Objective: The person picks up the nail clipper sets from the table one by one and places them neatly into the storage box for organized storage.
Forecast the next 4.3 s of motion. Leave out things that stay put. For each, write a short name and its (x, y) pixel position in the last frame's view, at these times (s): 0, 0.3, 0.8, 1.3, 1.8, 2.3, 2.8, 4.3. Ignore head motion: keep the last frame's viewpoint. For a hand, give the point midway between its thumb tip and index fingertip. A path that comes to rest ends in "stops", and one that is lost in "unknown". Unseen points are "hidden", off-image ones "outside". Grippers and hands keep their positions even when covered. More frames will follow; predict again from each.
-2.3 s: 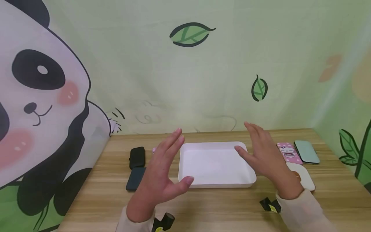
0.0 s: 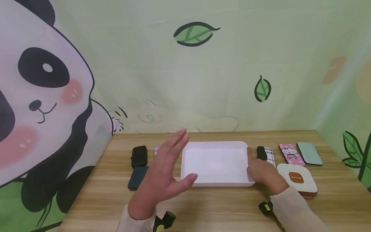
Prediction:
dark teal square nail clipper case: (138, 178) (138, 178) (138, 178) (138, 178) (138, 178) (150, 176) (151, 176) (156, 178)
left hand: (189, 152) (190, 153) (173, 148) (161, 155) (153, 162) (146, 168) (149, 168) (156, 174)

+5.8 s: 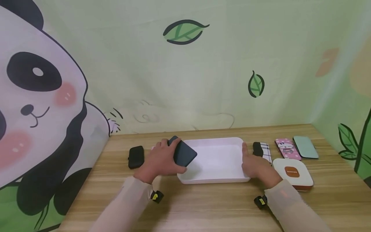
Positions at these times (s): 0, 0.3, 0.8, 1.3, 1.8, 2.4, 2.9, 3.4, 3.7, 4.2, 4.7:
dark teal square nail clipper case: (182, 152) (190, 154) (196, 157) (198, 158) (197, 159) (195, 157) stops
left hand: (182, 151) (190, 152) (195, 155) (197, 157) (195, 159) (192, 158) (191, 158) (191, 154) (182, 146) (169, 150) (166, 151)

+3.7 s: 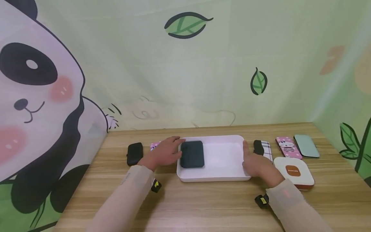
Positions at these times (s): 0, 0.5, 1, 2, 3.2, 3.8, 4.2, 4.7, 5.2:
pink cartoon nail clipper case: (155, 146) (155, 146) (161, 153) (160, 155) (161, 152) (170, 149) (177, 147) (187, 146) (201, 144)
left hand: (182, 144) (168, 148) (165, 149) (166, 153) (166, 149) (174, 145) (179, 144) (187, 142) (197, 140)

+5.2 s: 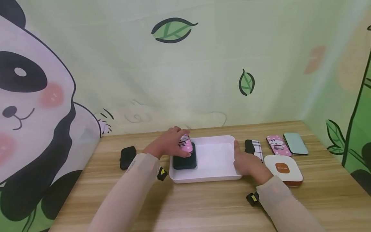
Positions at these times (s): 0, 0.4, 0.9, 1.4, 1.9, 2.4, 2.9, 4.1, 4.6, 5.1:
pink cartoon nail clipper case: (185, 144) (197, 144) (210, 144) (217, 146) (223, 148) (227, 150) (230, 150) stops
left hand: (189, 141) (198, 141) (211, 142) (217, 144) (223, 146) (227, 148) (229, 148) (224, 155) stops

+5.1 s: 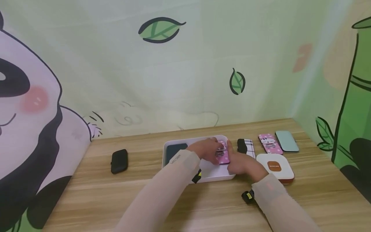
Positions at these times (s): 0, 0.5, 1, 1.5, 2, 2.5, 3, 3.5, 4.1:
left hand: (218, 153) (211, 147) (197, 141) (184, 137) (170, 136) (157, 140) (149, 144) (139, 149) (132, 155)

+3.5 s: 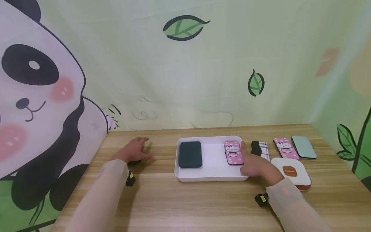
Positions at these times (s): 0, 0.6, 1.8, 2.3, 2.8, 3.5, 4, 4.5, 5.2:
small black nail clipper case: (134, 161) (137, 152) (141, 155) (145, 154) (149, 151) (153, 149) (157, 147) (167, 143) (184, 142)
left hand: (152, 144) (146, 149) (147, 152) (150, 151) (153, 148) (157, 147) (160, 145) (170, 142) (185, 141)

